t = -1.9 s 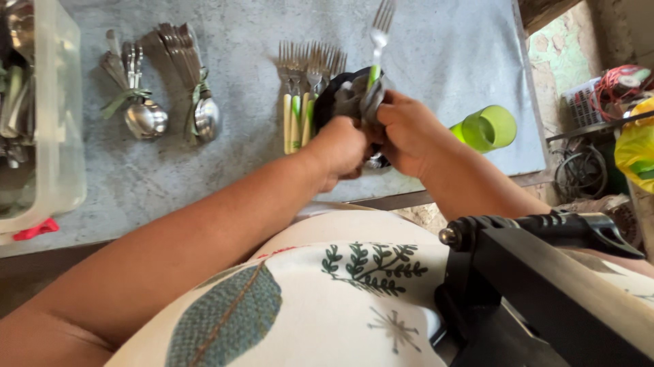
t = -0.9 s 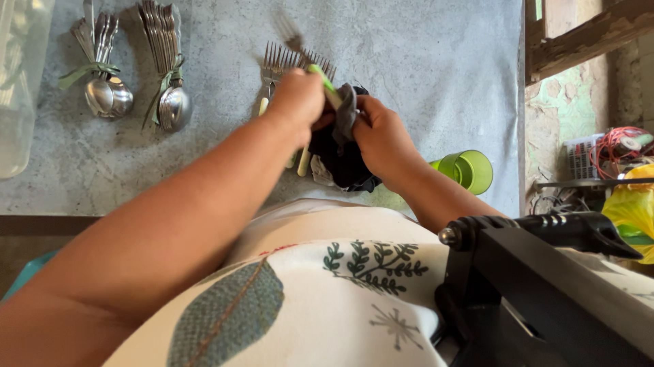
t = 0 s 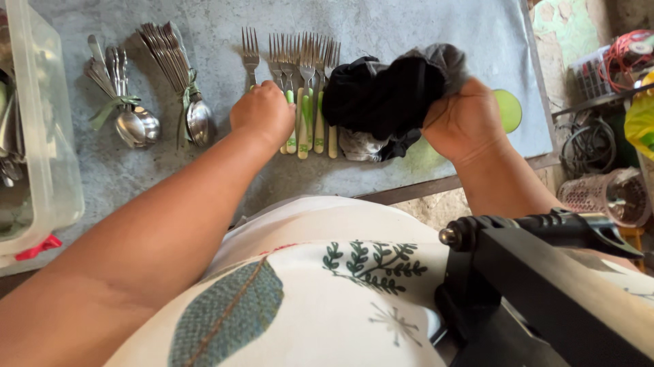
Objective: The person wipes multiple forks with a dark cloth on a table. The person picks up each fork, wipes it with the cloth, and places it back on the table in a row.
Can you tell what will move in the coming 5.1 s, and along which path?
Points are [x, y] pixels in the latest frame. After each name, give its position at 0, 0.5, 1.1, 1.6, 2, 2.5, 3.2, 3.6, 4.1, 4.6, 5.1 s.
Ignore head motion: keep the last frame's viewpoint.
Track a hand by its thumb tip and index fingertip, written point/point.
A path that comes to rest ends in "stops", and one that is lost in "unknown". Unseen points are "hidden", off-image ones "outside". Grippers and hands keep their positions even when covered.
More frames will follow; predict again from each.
dark black and grey cloth: [388, 100] [390, 94] [376, 82] [385, 81] [371, 87] [381, 82] [401, 96] [388, 105] [345, 99] [349, 85] [354, 85]
fork with green and white handle: [254, 90] [267, 82] stops
fork with cream handle: [280, 90] [301, 84] [335, 70] [403, 92] [391, 96] [402, 93] [359, 84] [367, 59] [365, 75] [371, 97] [377, 84]
left hand: [288, 106]/[271, 98] [306, 97]/[284, 90] [346, 63]/[335, 73] [394, 108]/[382, 133] [391, 109]/[385, 133] [401, 106]/[392, 140] [349, 97]/[338, 122] [357, 89]/[346, 117] [369, 124]/[355, 139] [355, 118]/[357, 152] [360, 101]/[363, 134]
right hand: [453, 67]/[434, 54] [448, 60]/[417, 62] [417, 53]/[371, 54] [424, 68]/[404, 56] [400, 76]/[382, 69] [414, 65]/[403, 68] [432, 61]/[425, 61] [414, 59]/[423, 48] [366, 50]/[350, 49] [405, 36]/[384, 36] [408, 38]/[383, 41]

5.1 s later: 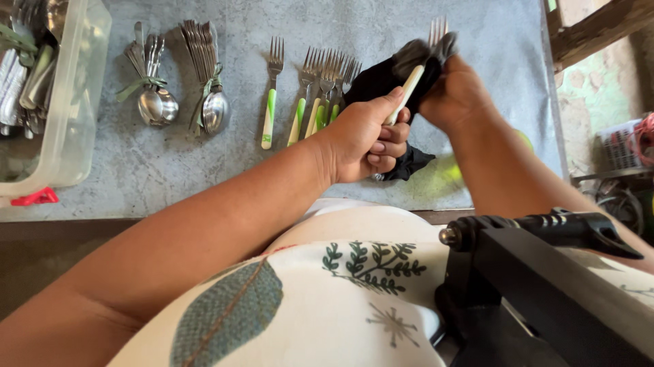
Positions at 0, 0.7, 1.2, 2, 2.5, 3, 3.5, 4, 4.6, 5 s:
dark black and grey cloth: [390, 82] [410, 87] [384, 91] [388, 81] [393, 117] [394, 128] [412, 106] [396, 115] [388, 118] [387, 109]
fork with cream handle: [419, 71] [430, 92] [407, 72] [419, 63] [399, 57] [373, 102] [359, 77] [392, 97] [381, 96] [393, 115]
left hand: [400, 87]/[398, 118] [405, 111]/[406, 135] [392, 100]/[395, 124] [403, 91]/[397, 125] [391, 98]/[378, 121] [352, 102]/[341, 108] [336, 113]/[338, 124] [382, 107]/[390, 125] [373, 99]/[376, 115] [387, 119]/[387, 133]
right hand: [449, 44]/[425, 43] [482, 37]/[454, 39] [419, 64]/[401, 59] [431, 50]/[411, 41] [407, 76]/[391, 80] [399, 111]/[390, 115] [484, 49]/[430, 53] [402, 73]/[386, 67] [395, 75]/[378, 79] [421, 74]/[407, 74]

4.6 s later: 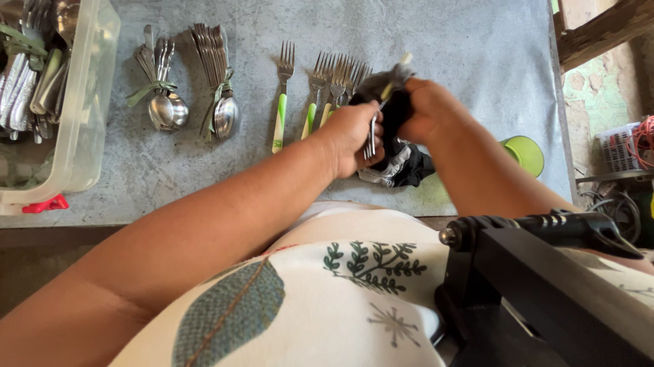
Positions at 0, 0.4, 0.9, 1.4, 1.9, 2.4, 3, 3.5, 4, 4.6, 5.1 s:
dark black and grey cloth: [391, 122] [390, 113] [390, 116] [399, 109] [387, 112] [390, 101] [393, 103] [396, 101] [413, 116] [406, 101] [394, 106]
fork with cream handle: [384, 100] [397, 119] [392, 101] [409, 111] [394, 96] [404, 106] [406, 105] [415, 97] [449, 134] [441, 111] [426, 121]
left hand: [377, 103]/[379, 119] [390, 123]/[391, 137] [383, 107]/[386, 112] [399, 126]/[402, 131] [386, 103]/[389, 109] [395, 119]/[399, 125] [397, 115]/[400, 126] [404, 102]/[408, 122] [431, 136]/[427, 156] [428, 113]/[428, 131] [416, 126]/[418, 141]
right hand: [398, 80]/[381, 83] [425, 78]/[411, 78] [398, 90]/[383, 93] [432, 83]/[426, 80] [398, 93]/[387, 95] [422, 81]/[413, 79] [425, 81]/[410, 78] [413, 96]/[399, 95] [461, 117]/[450, 119] [429, 105]/[413, 102] [432, 102]/[419, 101]

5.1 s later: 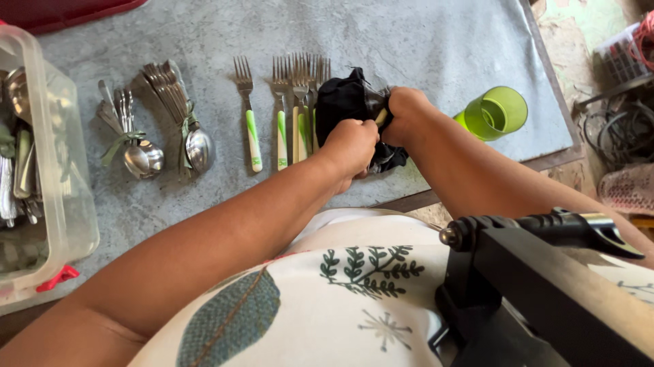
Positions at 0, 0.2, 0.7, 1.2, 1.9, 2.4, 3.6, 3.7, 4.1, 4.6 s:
dark black and grey cloth: [353, 107] [353, 107] [365, 113] [361, 116] [361, 124] [360, 123] [365, 133] [362, 112] [370, 98] [368, 98]
fork with cream handle: [377, 122] [370, 129] [360, 153] [348, 165] [225, 131] [212, 122] [210, 154] stops
fork with green and white handle: [281, 113] [281, 113] [281, 113] [281, 113] [281, 113] [281, 113] [363, 107] [370, 111] [377, 119] [376, 113]
left hand: [374, 125]/[379, 140] [373, 130]/[379, 145] [379, 139]/[368, 158] [369, 150]/[358, 147] [234, 124]/[241, 126] [236, 125]/[243, 120] [369, 102]/[370, 119] [371, 104]/[370, 125] stops
right hand: [389, 94]/[376, 96] [391, 95]/[383, 98] [394, 85]/[378, 89] [385, 86]/[369, 86] [414, 69]/[377, 73] [413, 73]/[381, 76] [371, 98]/[365, 108] [378, 100]/[367, 111] [392, 76]/[368, 77] [387, 82]/[366, 83]

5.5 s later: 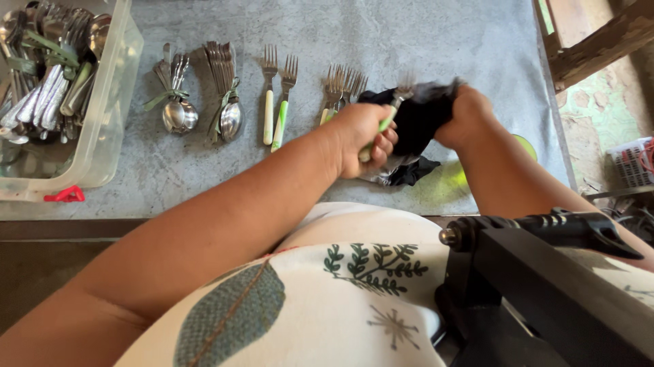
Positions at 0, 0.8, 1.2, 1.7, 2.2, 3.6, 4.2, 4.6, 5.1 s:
dark black and grey cloth: [417, 122] [384, 128] [389, 128] [393, 113] [413, 109] [425, 136] [422, 117] [412, 123] [417, 120]
fork with green and white handle: [388, 115] [391, 114] [392, 114] [406, 100] [436, 86] [453, 105] [437, 86] [418, 104] [442, 126]
left hand: [390, 109]/[389, 127] [382, 123]/[386, 147] [390, 122]/[392, 147] [394, 131]/[384, 134] [425, 123]/[414, 136] [356, 94]/[354, 89] [413, 121]/[411, 129] [412, 113]/[407, 130] [434, 137]/[419, 156]
right hand: [455, 81]/[430, 84] [389, 105]/[386, 107] [394, 100]/[383, 105] [414, 99]/[395, 94] [440, 83]/[418, 82] [464, 90]/[451, 90] [445, 93]/[436, 74] [420, 106]/[411, 106] [463, 93]/[451, 89]

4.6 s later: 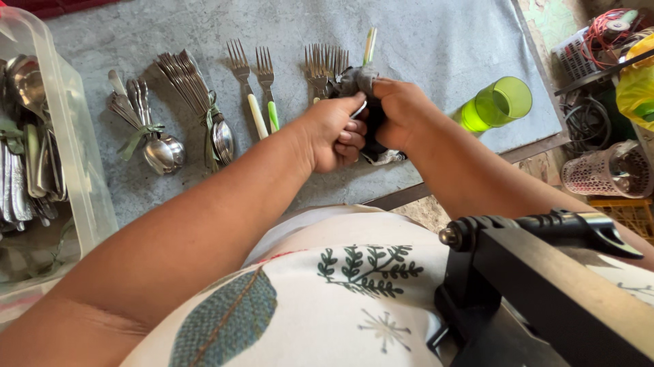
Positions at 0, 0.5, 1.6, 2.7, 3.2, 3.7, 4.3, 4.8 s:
dark black and grey cloth: [366, 102] [372, 96] [361, 93] [358, 98] [367, 102] [369, 119] [370, 113] [397, 102]
fork with green and white handle: [365, 84] [393, 105] [371, 90] [376, 99] [380, 105] [350, 114] [254, 119] [253, 123]
left hand: [362, 94]/[360, 114] [389, 117]/[378, 142] [375, 97]/[362, 116] [371, 119]/[359, 137] [375, 121]/[362, 136] [314, 120]/[313, 126] [250, 74]/[230, 81] [288, 87]/[275, 89]
right hand: [370, 82]/[361, 84] [412, 55]/[399, 55] [374, 66]/[360, 73] [395, 65]/[387, 63] [402, 61]/[394, 62] [409, 73]/[397, 71] [418, 76]/[404, 77] [481, 63]/[449, 64]

